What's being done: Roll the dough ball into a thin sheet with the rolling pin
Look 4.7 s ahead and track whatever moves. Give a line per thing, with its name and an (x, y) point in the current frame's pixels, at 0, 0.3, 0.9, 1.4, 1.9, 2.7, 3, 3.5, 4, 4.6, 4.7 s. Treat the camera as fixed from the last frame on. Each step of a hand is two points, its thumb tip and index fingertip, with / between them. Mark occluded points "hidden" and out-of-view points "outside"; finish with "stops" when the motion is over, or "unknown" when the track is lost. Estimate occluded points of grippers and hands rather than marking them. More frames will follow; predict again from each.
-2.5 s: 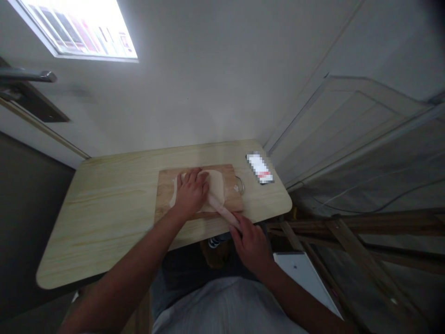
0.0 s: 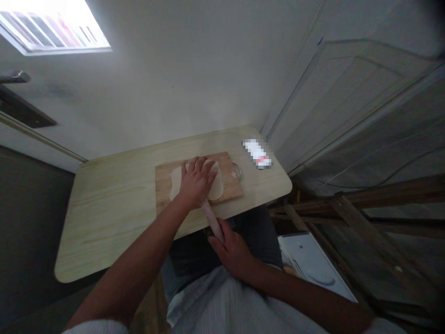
wooden rolling pin: (208, 209) (219, 207) (216, 203) (233, 194) (232, 189) (232, 184) (232, 178) (232, 178) (230, 183) (230, 175) (230, 174)
left hand: (215, 173)/(215, 163) (236, 168)/(234, 158) (212, 175)/(214, 170) (226, 161)/(222, 158) (227, 159)/(223, 153) (225, 162)/(220, 154) (227, 149)/(222, 146) (225, 151)/(221, 147) (220, 174)/(217, 165) (224, 171)/(220, 158) (224, 168)/(220, 156)
right hand: (211, 238)/(213, 222) (221, 234)/(222, 219) (229, 231)/(227, 224) (248, 207)/(250, 200) (249, 195)/(250, 197) (245, 192)/(253, 184) (247, 182)/(252, 178) (245, 183)/(250, 181) (243, 189)/(248, 180) (244, 180)/(249, 171) (244, 178)/(248, 170)

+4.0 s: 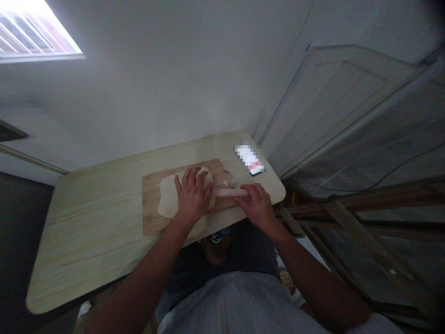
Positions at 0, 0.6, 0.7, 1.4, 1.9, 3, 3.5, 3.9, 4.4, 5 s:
wooden rolling pin: (222, 193) (222, 184) (222, 183) (221, 167) (221, 170) (229, 202) (213, 205) (213, 196) (210, 189) (211, 186)
wooden cutting board with metal handle: (188, 195) (188, 195) (188, 195) (188, 195) (188, 195) (182, 203) stops
left hand: (211, 184)/(208, 174) (215, 181)/(211, 166) (216, 177)/(211, 164) (212, 150)/(209, 146) (214, 154)/(212, 151) (231, 197)/(227, 197) (202, 182)/(205, 181) (204, 185)/(201, 176) (203, 166)/(200, 163) (204, 156)/(203, 157)
right hand: (236, 198)/(241, 188) (236, 189)/(241, 179) (236, 187)/(241, 178) (234, 166)/(237, 161) (234, 171)/(236, 168) (242, 209)/(241, 201) (229, 211)/(230, 204) (226, 197)/(226, 191) (225, 185)/(227, 185) (222, 191)/(226, 184)

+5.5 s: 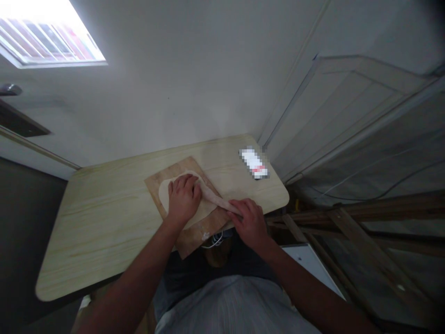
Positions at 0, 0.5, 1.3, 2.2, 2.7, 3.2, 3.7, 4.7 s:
wooden rolling pin: (216, 199) (223, 191) (212, 209) (202, 200) (202, 189) (200, 182) (201, 181) (203, 173)
left hand: (198, 185)/(199, 179) (217, 170)/(216, 164) (200, 206)/(198, 188) (185, 193)/(181, 187) (187, 174)/(185, 166) (185, 158)/(185, 159) (185, 155)/(184, 158) (193, 153)/(191, 154)
right hand: (230, 213)/(230, 203) (237, 203)/(239, 196) (228, 221)/(232, 213) (223, 204)/(223, 196) (219, 186)/(221, 181) (216, 179)/(220, 176) (214, 185)/(220, 178) (215, 169)/(221, 169)

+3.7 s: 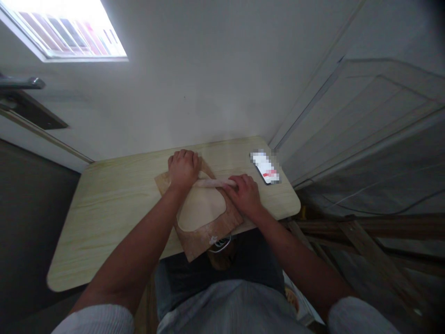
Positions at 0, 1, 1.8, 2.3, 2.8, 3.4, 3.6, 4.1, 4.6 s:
wooden rolling pin: (210, 183) (213, 174) (213, 184) (209, 201) (207, 210) (215, 191) (216, 192) (209, 207) (219, 193)
left hand: (196, 155)/(195, 158) (203, 153)/(201, 155) (204, 167)/(202, 155) (198, 200)/(196, 184) (195, 221)/(192, 200) (207, 175)/(205, 164) (207, 176)/(204, 164) (198, 208)/(191, 189) (211, 174)/(207, 163)
right hand: (223, 187)/(229, 181) (225, 172)/(230, 172) (226, 188)/(229, 182) (228, 208)/(228, 200) (230, 217)/(228, 206) (234, 191)/(233, 187) (233, 199)/(232, 194) (228, 227)/(231, 209) (235, 194)/(239, 184)

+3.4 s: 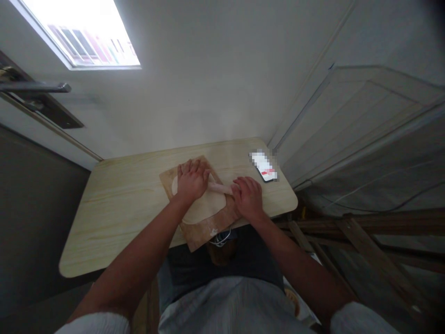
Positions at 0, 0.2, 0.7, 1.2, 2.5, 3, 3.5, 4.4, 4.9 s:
wooden rolling pin: (216, 186) (217, 187) (210, 201) (220, 188) (208, 208) (209, 206) (222, 195) (227, 188) (217, 199)
left hand: (209, 172)/(206, 161) (209, 172)/(206, 162) (200, 202)/(193, 184) (212, 171)/(209, 161) (197, 211)/(195, 193) (199, 206)/(198, 190) (215, 181)/(211, 169) (225, 169)/(222, 164) (179, 181)/(174, 175)
right hand: (233, 187)/(233, 183) (232, 194)/(232, 189) (228, 219)/(231, 203) (234, 189)/(238, 180) (229, 226)/(225, 212) (229, 220)/(226, 208) (240, 197)/(237, 190) (238, 196)/(239, 188) (230, 219)/(229, 211)

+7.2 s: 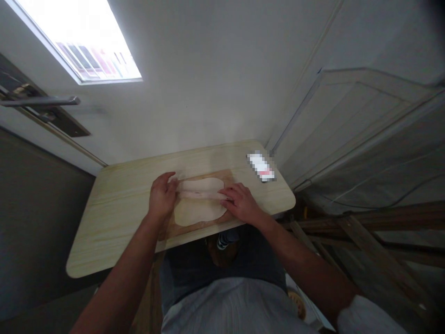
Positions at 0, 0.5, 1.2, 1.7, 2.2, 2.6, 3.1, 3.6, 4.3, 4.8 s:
wooden rolling pin: (203, 195) (209, 194) (216, 199) (219, 197) (222, 193) (224, 189) (212, 210) (219, 201) (215, 211) (216, 208)
left hand: (176, 179)/(177, 174) (200, 191)/(195, 179) (208, 185)/(207, 176) (217, 179)/(215, 170) (225, 172)/(220, 167) (227, 163)/(223, 161) (202, 157)/(202, 160) (198, 168)/(197, 177) (209, 188)/(208, 179) (216, 184)/(213, 172)
right hand: (222, 202)/(219, 193) (228, 197)/(227, 188) (229, 209)/(232, 203) (230, 208)/(233, 200) (232, 205)/(234, 196) (233, 202)/(236, 195) (224, 228)/(221, 228) (229, 213)/(228, 209) (227, 224)/(227, 216) (229, 220)/(231, 212)

